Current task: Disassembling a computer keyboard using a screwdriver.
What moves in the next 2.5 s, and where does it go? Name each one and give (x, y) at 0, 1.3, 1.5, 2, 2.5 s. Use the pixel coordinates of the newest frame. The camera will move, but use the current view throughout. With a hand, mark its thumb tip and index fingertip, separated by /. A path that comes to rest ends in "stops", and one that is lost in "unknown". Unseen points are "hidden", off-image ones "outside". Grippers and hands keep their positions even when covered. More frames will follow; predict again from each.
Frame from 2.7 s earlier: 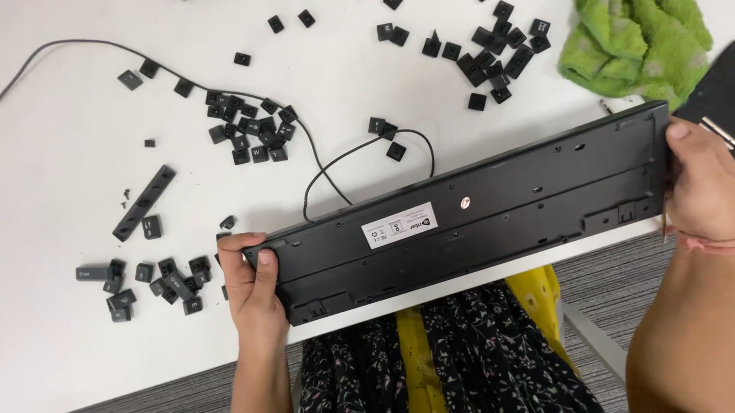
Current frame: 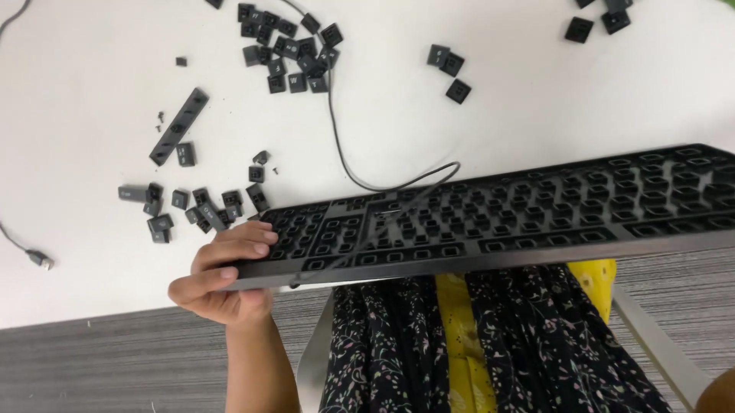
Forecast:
black keyboard top frame with cable: (494, 218) (459, 189) (437, 194) (438, 190) (428, 189)
left hand: (248, 294)/(219, 269) (324, 275)/(274, 185) (318, 275)/(273, 197) (325, 277)/(267, 187) (319, 275)/(245, 185)

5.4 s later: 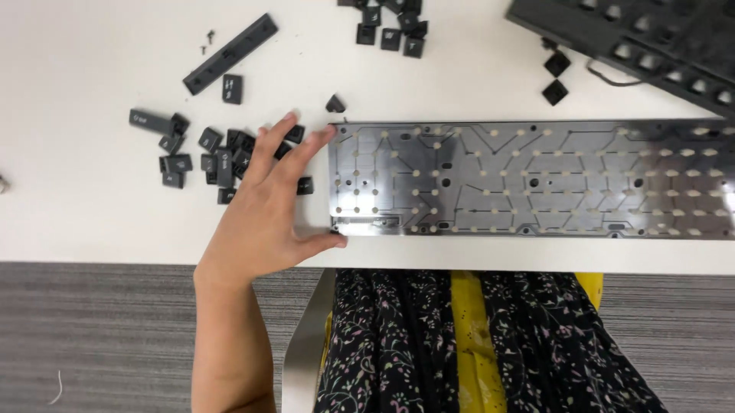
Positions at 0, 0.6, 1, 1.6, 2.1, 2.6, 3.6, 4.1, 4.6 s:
keyboard base with membrane sheet: (540, 179) (563, 182) (539, 187) (526, 186) (528, 181) (521, 173) (479, 135) (414, 102) (227, 100)
left hand: (350, 248)/(325, 137) (368, 231)/(337, 133) (370, 259)/(334, 150) (375, 244)/(346, 145) (377, 247)/(349, 153) (365, 223)/(337, 154) (489, 239)/(500, 209) (317, 112)/(333, 93) (59, 117)/(96, 78)

